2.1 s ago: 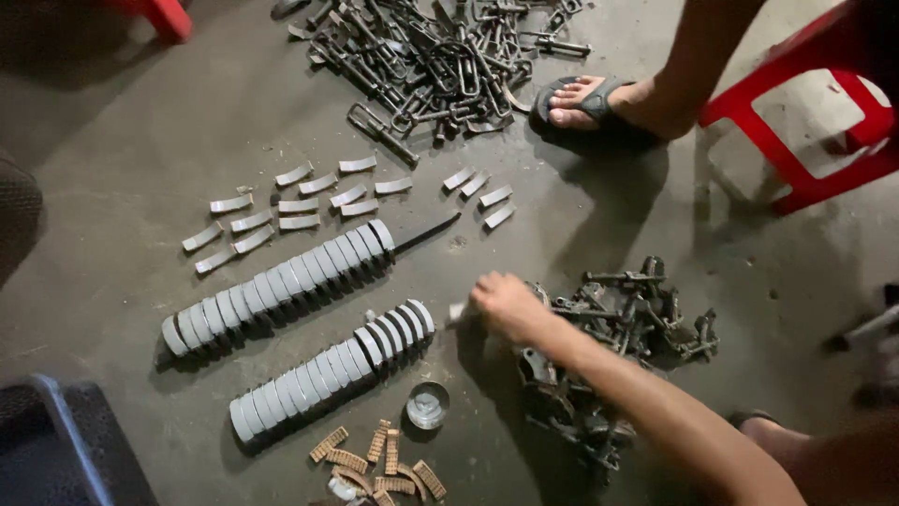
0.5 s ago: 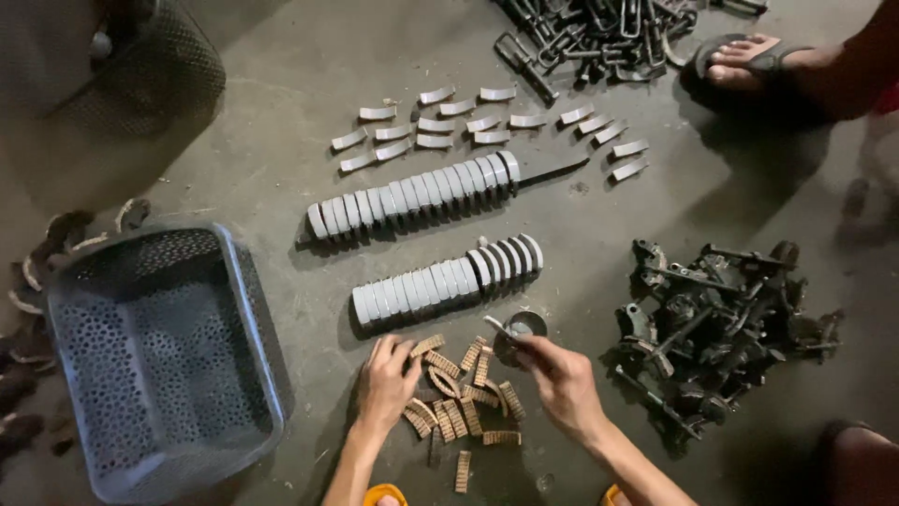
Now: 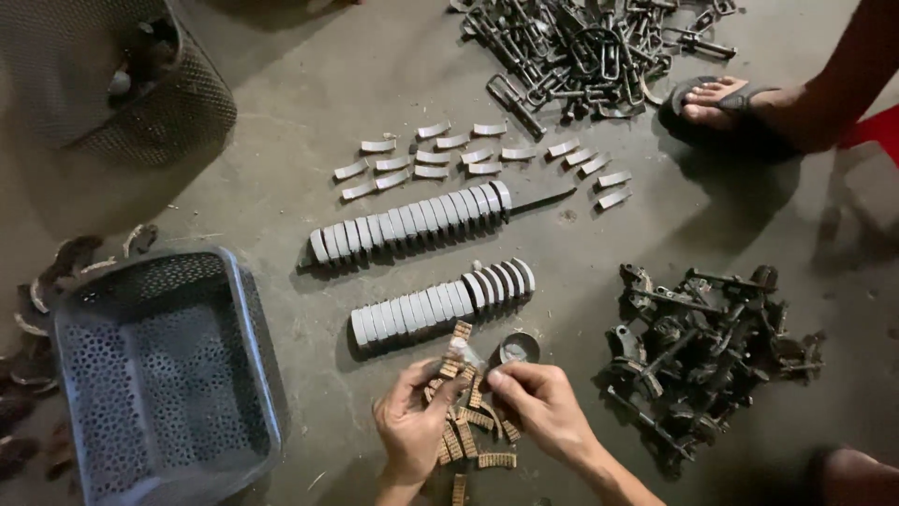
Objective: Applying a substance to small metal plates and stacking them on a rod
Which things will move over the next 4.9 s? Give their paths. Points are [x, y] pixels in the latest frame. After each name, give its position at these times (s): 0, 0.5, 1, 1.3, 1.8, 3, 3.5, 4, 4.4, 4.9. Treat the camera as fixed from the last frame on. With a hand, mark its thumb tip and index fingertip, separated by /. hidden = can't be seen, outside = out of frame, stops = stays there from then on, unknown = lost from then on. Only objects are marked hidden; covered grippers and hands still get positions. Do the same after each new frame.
small metal spatula: [482, 365] [488, 347] [492, 346] [532, 322] [488, 316] [501, 341] [600, 314] [565, 344] [572, 341] [522, 364]
small round tin of paste: [518, 350] [518, 350] [518, 350] [518, 350] [518, 350] [518, 350] [518, 350] [518, 350] [503, 344] [470, 357]
small curved plate: [457, 349] [455, 348] [465, 362] [460, 354] [477, 365] [473, 339] [530, 245] [542, 217] stops
left hand: [462, 384]/[446, 363] [457, 383]/[446, 369] [466, 390]/[454, 388] [446, 382]/[441, 360] [459, 370]/[453, 329] [466, 370]/[456, 353] [519, 263]/[512, 255] [505, 299]/[500, 273] [519, 368]/[484, 305] [436, 328]/[474, 320]
right hand: [491, 379]/[485, 399] [507, 366]/[500, 369] [507, 366]/[501, 365] [539, 340]/[530, 339] [498, 351]/[489, 334] [517, 358]/[510, 353] [609, 337]/[596, 340] [577, 369]/[578, 340] [588, 364]/[580, 353] [557, 378]/[558, 374]

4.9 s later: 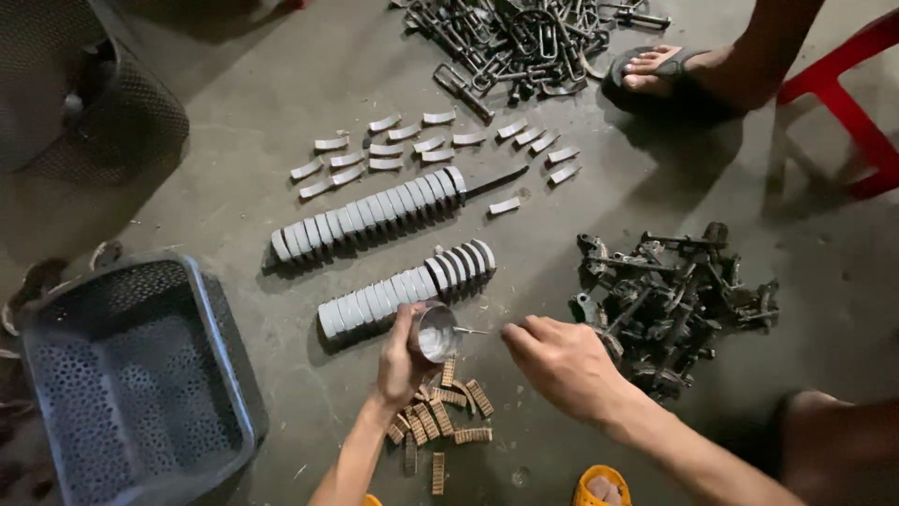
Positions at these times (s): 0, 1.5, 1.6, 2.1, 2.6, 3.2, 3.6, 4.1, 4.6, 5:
small metal spatula: [480, 332] [453, 347] [452, 348] [467, 346] [490, 329] [520, 322] [514, 315] [472, 341] [472, 326] [481, 308]
small round tin of paste: [435, 333] [436, 329] [437, 328] [437, 332] [454, 332] [512, 300] stops
small curved plate: hidden hidden hidden hidden [398, 361] [398, 354] [399, 349] [452, 320] [446, 311] [453, 320]
left hand: [401, 309]/[441, 301] [400, 312]/[445, 303] [402, 305]/[442, 298] [403, 309]/[448, 319] [475, 359]/[438, 299] [396, 356]/[407, 331] [387, 376]/[376, 355] [448, 354]/[437, 338] [446, 343]/[432, 329] [456, 354]/[441, 347]
right hand: [514, 342]/[514, 337] [459, 360]/[462, 379] [457, 356]/[464, 376] [483, 362]/[476, 342] [505, 347]/[509, 329] [526, 339]/[530, 327] [523, 336]/[515, 330] [490, 353]/[482, 364] [491, 345]/[486, 340] [495, 327]/[492, 319]

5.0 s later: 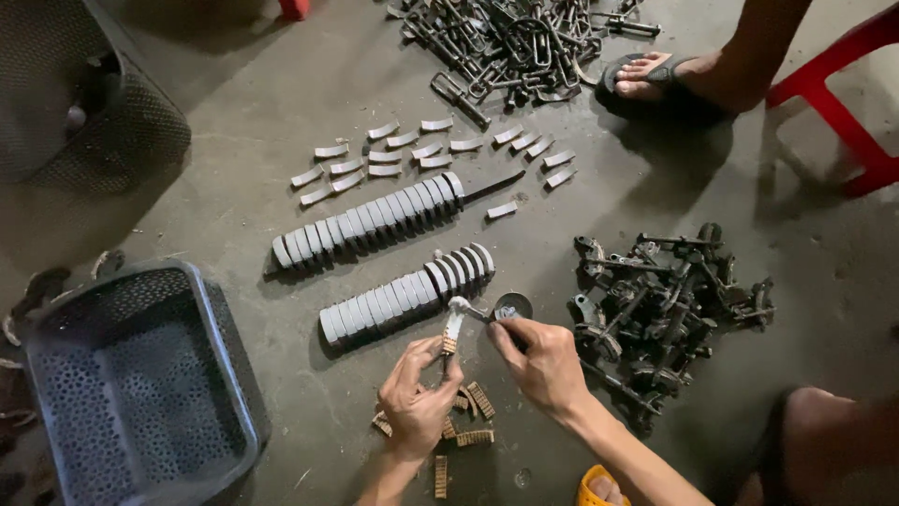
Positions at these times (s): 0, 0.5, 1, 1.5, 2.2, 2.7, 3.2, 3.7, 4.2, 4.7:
small metal spatula: [479, 315] [456, 304] [471, 289] [477, 314] [503, 296] [539, 303] [497, 281] [469, 301] [457, 316] [453, 314]
small curved plate: [452, 327] [457, 354] [453, 324] [438, 318] [455, 324] [512, 222] stops
small curved plate: hidden hidden hidden hidden hidden hidden [436, 350] [420, 317] [424, 316] [429, 321]
left hand: [455, 361]/[441, 354] [446, 342]/[457, 312] [450, 352]/[441, 333] [435, 345]/[425, 330] [448, 352]/[439, 338] [504, 228]/[500, 222] [422, 354]/[426, 330] [416, 342]/[402, 326] [433, 347]/[417, 331] [431, 351]/[417, 351]
right hand: [494, 333]/[491, 326] [478, 333]/[466, 313] [485, 306]/[472, 300] [488, 334]/[483, 333] [518, 316]/[513, 308] [553, 323]/[547, 319] [508, 297]/[505, 286] [483, 317]/[474, 327] [472, 331]/[466, 336] [469, 332]/[465, 324]

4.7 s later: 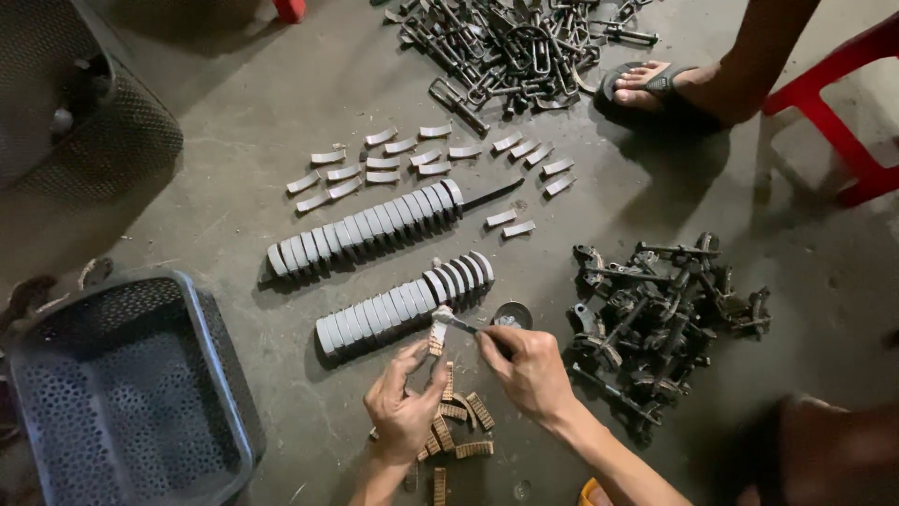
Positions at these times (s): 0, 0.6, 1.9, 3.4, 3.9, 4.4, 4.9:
small metal spatula: [462, 325] [438, 324] [456, 344] [509, 291] [486, 320] [472, 331] [469, 328]
small curved plate: [438, 333] [452, 377] [439, 329] [526, 244] stops
small curved plate: [448, 382] [448, 382] [448, 382] [454, 391] [431, 335] [441, 329] [444, 336]
left hand: [439, 362]/[424, 362] [449, 353]/[458, 327] [436, 356]/[424, 344] [437, 380]/[464, 366] [421, 360]/[409, 345] [436, 361]/[424, 347] [440, 366]/[430, 361]
right hand: [479, 343]/[474, 336] [458, 350]/[446, 332] [477, 363]/[473, 355] [521, 306]/[515, 300] [500, 343]/[491, 343] [486, 348]/[478, 352] [486, 346]/[483, 342]

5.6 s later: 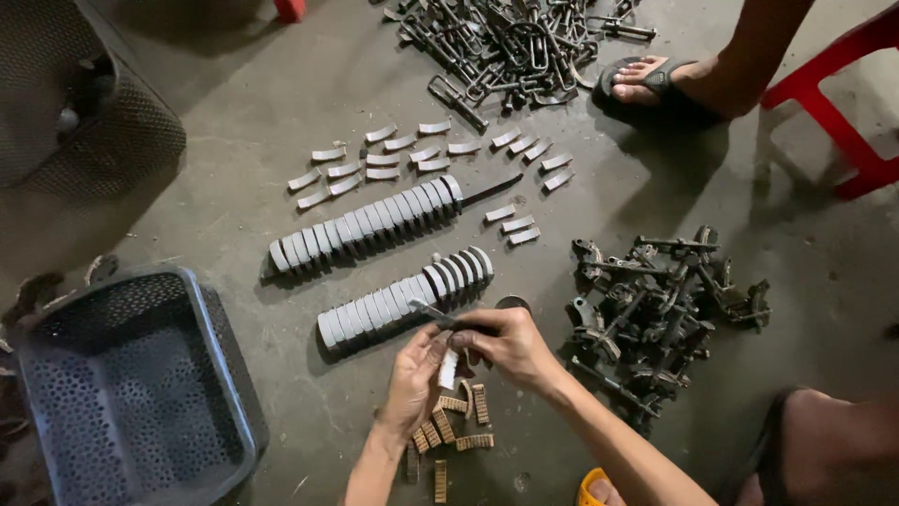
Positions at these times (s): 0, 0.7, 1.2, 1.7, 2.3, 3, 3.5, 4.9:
small metal spatula: [437, 315] [458, 320] [450, 333] [498, 289] [550, 293] [476, 319] [464, 326] [457, 318]
small curved plate: [449, 365] [430, 312] [431, 315] [437, 322] [527, 257] stops
small curved plate: hidden hidden hidden hidden hidden [416, 398] [389, 382] [432, 327]
left hand: [445, 348]/[453, 321] [429, 343]/[418, 330] [427, 345]/[418, 332] [433, 356]/[423, 339] [520, 271]/[512, 247] [403, 401]/[399, 394] [378, 393]/[373, 372] [432, 355]/[420, 341]
right hand: [457, 341]/[446, 325] [470, 336]/[460, 339] [468, 351]/[465, 349] [512, 309]/[505, 306] [564, 313]/[557, 312] [488, 336]/[482, 332] [481, 341]/[479, 322] [474, 337]/[470, 333]

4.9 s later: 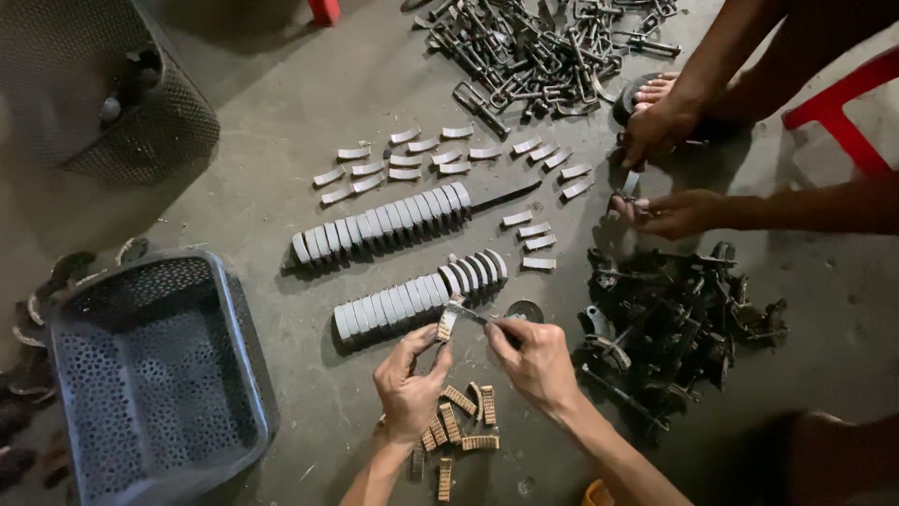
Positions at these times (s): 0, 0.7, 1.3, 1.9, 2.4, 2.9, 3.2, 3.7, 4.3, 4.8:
small metal spatula: [473, 315] [442, 312] [479, 312] [468, 332] [558, 292] [569, 287] [531, 300] [471, 328] [483, 325] [475, 323]
small curved plate: [448, 322] [455, 359] [444, 319] [448, 321] [453, 305] [545, 275] stops
small curved plate: hidden hidden hidden hidden hidden hidden [433, 378] [421, 362] [419, 348] [425, 331]
left hand: [447, 350]/[436, 335] [447, 340]/[457, 315] [443, 349]/[431, 332] [446, 350]/[436, 331] [447, 333]/[435, 313] [539, 289]/[537, 280] [434, 332]/[435, 319] [415, 380]/[413, 371] [422, 373]/[405, 353] [420, 356]/[412, 337]
right hand: [489, 334]/[485, 330] [464, 342]/[454, 323] [490, 329]/[484, 337] [487, 349]/[486, 350] [565, 301]/[559, 299] [580, 307]/[573, 307] [544, 315]/[536, 317] [485, 341]/[484, 331] [498, 342]/[499, 324] [492, 342]/[484, 353]

